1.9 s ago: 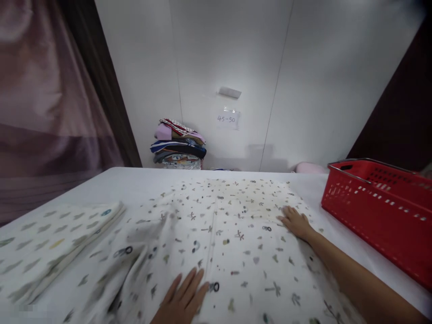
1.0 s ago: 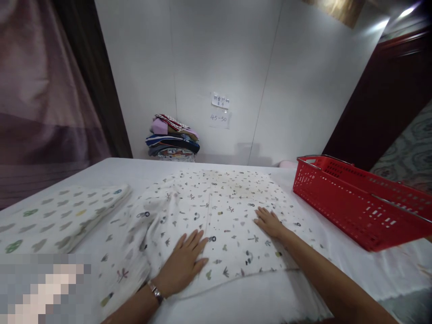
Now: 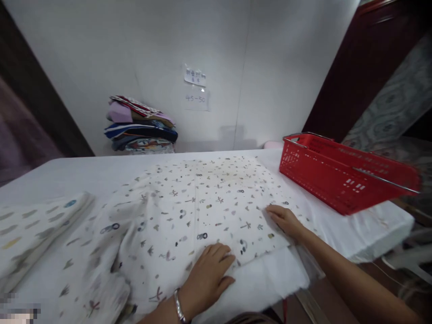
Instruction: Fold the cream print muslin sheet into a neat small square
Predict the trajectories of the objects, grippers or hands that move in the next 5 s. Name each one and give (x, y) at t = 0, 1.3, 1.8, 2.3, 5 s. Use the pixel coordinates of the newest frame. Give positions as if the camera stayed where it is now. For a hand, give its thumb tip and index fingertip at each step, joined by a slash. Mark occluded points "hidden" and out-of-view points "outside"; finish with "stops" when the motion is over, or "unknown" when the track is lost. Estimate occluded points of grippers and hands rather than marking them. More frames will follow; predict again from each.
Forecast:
left hand: (232, 281)/(236, 263) (235, 270)/(240, 266) (236, 268)/(241, 274) (241, 277)/(244, 281) (242, 256)/(246, 243)
right hand: (271, 214)/(264, 212) (297, 240)/(288, 236) (301, 240)/(291, 237) (304, 247)/(294, 249) (254, 186)/(253, 181)

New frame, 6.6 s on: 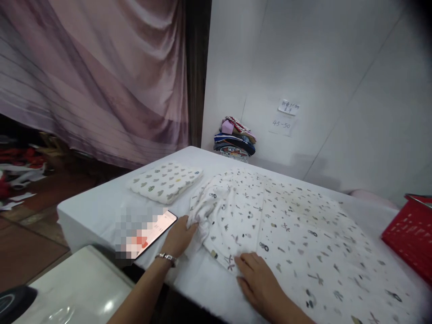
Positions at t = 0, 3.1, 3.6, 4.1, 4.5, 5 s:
cream print muslin sheet: (280, 229) (260, 202) (268, 220) (272, 234) (277, 240) (276, 240)
right hand: (243, 279)/(231, 259) (215, 234)/(207, 218) (222, 226)/(217, 214) (216, 254)/(217, 226) (223, 248)/(224, 228) (215, 253)/(208, 252)

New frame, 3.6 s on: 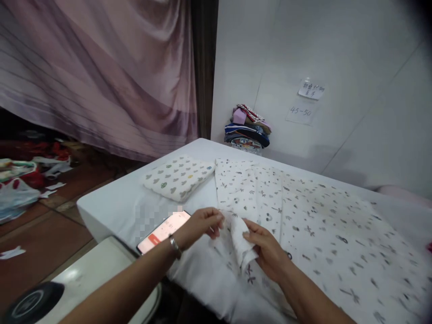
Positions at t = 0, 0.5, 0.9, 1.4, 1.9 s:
cream print muslin sheet: (300, 232) (308, 252) (316, 260) (319, 264) (316, 261)
left hand: (224, 215)/(223, 220) (235, 269)/(226, 253) (232, 267)/(230, 264) (238, 279)/(237, 280) (237, 279)/(237, 286)
right hand: (244, 236)/(237, 219) (240, 271)/(238, 233) (247, 262)/(245, 235) (240, 271)/(231, 268) (240, 274)/(229, 255)

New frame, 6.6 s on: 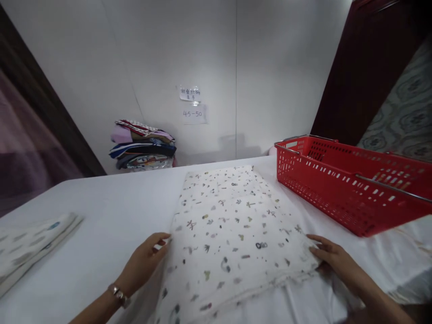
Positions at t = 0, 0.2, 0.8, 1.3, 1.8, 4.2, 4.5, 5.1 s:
cream print muslin sheet: (231, 225) (228, 230) (218, 228) (223, 227) (220, 226) (231, 232) (222, 242) (195, 259)
left hand: (169, 243)/(171, 238) (172, 297)/(176, 279) outside/(183, 312) outside/(181, 309) outside/(182, 303) outside outside outside
right hand: (308, 246)/(305, 235) (309, 249)/(306, 237) (311, 238)/(308, 229) (319, 256)/(317, 245) (317, 259)/(323, 261) (327, 258)/(325, 256) unknown

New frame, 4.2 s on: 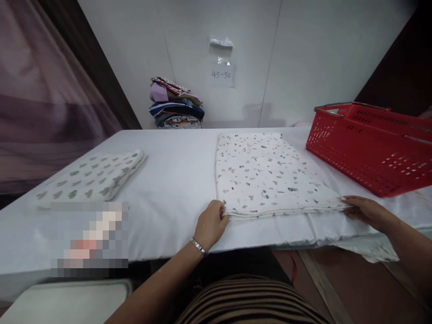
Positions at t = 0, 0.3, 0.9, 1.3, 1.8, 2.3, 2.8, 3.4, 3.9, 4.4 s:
cream print muslin sheet: (265, 173) (265, 171) (242, 181) (241, 180) (239, 180) (238, 181) (234, 182) stops
left hand: (224, 215)/(224, 213) (216, 211)/(218, 208) (160, 201)/(163, 202) (182, 202)/(186, 194) (273, 214)/(269, 213) (274, 232)/(274, 228) (271, 229)/(271, 229) (271, 227)/(270, 229) (274, 237)/(275, 230) (274, 237)/(275, 231)

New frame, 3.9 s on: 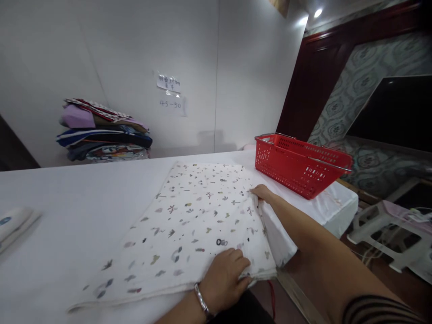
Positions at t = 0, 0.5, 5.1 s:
cream print muslin sheet: (197, 221) (196, 220) (204, 206)
right hand: (248, 191)/(251, 192) (254, 205)/(257, 190) (200, 164)/(199, 164)

